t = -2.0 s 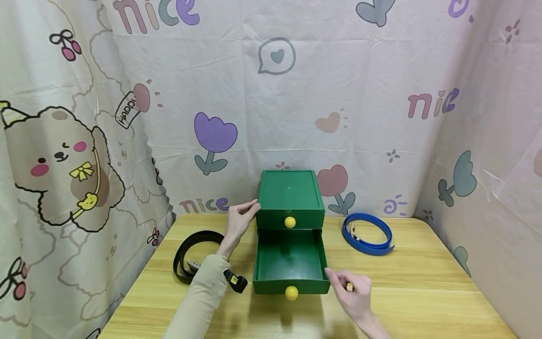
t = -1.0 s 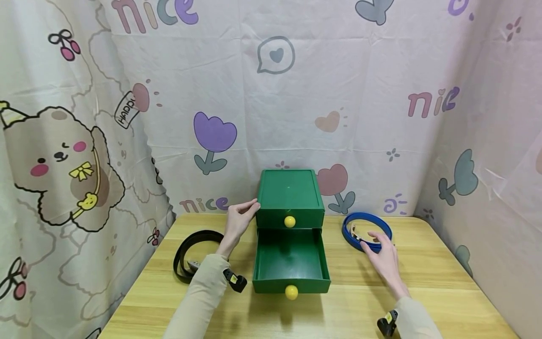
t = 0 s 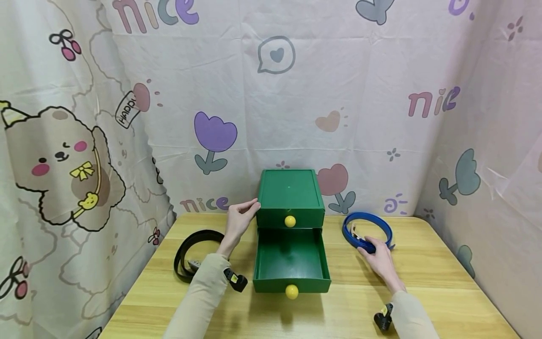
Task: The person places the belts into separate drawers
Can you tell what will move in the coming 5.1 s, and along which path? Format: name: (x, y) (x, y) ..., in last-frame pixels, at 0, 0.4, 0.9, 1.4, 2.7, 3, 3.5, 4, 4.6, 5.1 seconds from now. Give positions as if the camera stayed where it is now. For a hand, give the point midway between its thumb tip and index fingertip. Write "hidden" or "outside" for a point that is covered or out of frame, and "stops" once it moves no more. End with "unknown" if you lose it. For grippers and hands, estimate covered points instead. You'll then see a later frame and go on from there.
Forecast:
blue belt: (368, 232) (367, 233) (363, 235) (362, 236) (362, 236) (362, 236) (362, 234) (360, 232) (358, 228) (358, 225)
right hand: (360, 244) (357, 246) (356, 248) (355, 251) (358, 256) (359, 256) (359, 255) (358, 253) (356, 250) (359, 248)

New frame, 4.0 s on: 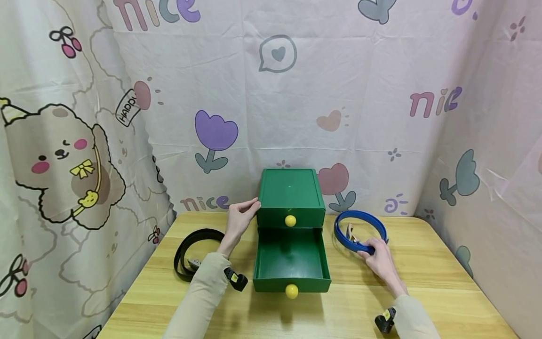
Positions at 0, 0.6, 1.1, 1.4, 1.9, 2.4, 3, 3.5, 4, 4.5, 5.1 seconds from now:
blue belt: (361, 232) (359, 228) (358, 226) (360, 226) (362, 227) (358, 232) (358, 240) (343, 249) (328, 251) (313, 253) (302, 253)
right hand: (358, 253) (357, 250) (359, 248) (361, 248) (368, 252) (368, 258) (381, 266) (367, 272) (350, 274) (332, 276) (316, 275)

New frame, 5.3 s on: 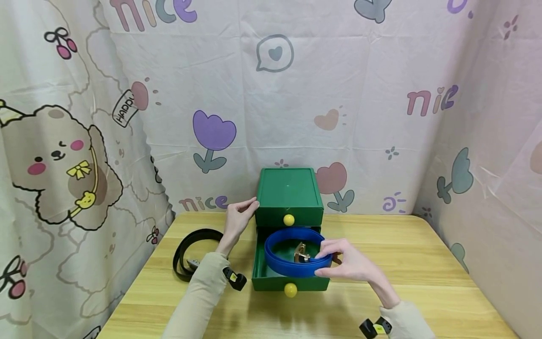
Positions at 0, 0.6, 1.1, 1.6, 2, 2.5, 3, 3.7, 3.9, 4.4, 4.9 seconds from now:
right hand: (311, 274) (303, 272) (299, 271) (297, 270) (297, 268) (295, 267) (296, 269) (296, 271) (297, 272) (297, 276) (299, 277)

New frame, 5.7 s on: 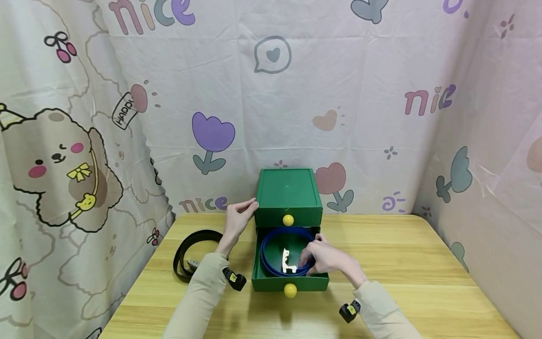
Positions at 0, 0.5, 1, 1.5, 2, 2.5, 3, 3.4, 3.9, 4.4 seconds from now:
right hand: (299, 277) (297, 273) (293, 265) (294, 255) (300, 250) (303, 255) (298, 272) (291, 283) (287, 294) (285, 297)

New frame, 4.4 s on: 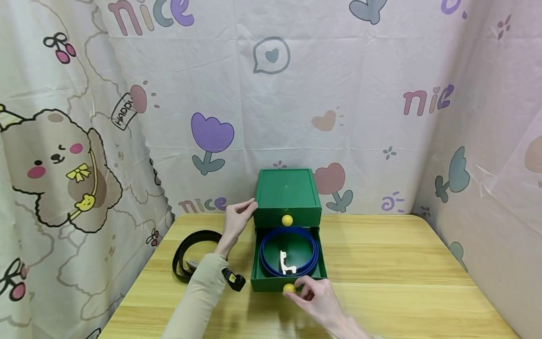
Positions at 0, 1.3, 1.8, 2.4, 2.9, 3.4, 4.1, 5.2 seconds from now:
right hand: (284, 297) (284, 300) (284, 298) (284, 297) (284, 295) (284, 293) (284, 289) (284, 285)

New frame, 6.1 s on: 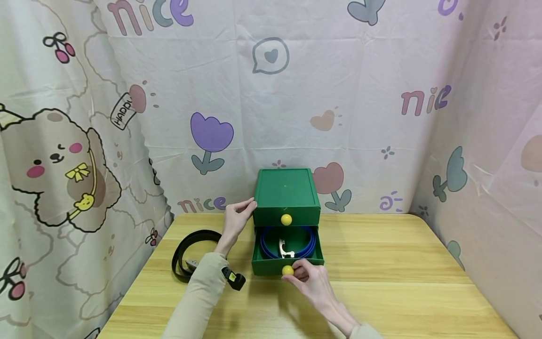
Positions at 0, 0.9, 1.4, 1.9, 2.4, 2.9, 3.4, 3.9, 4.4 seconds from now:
right hand: (282, 279) (281, 274) (280, 272) (281, 270) (281, 268) (281, 265) (280, 263) stops

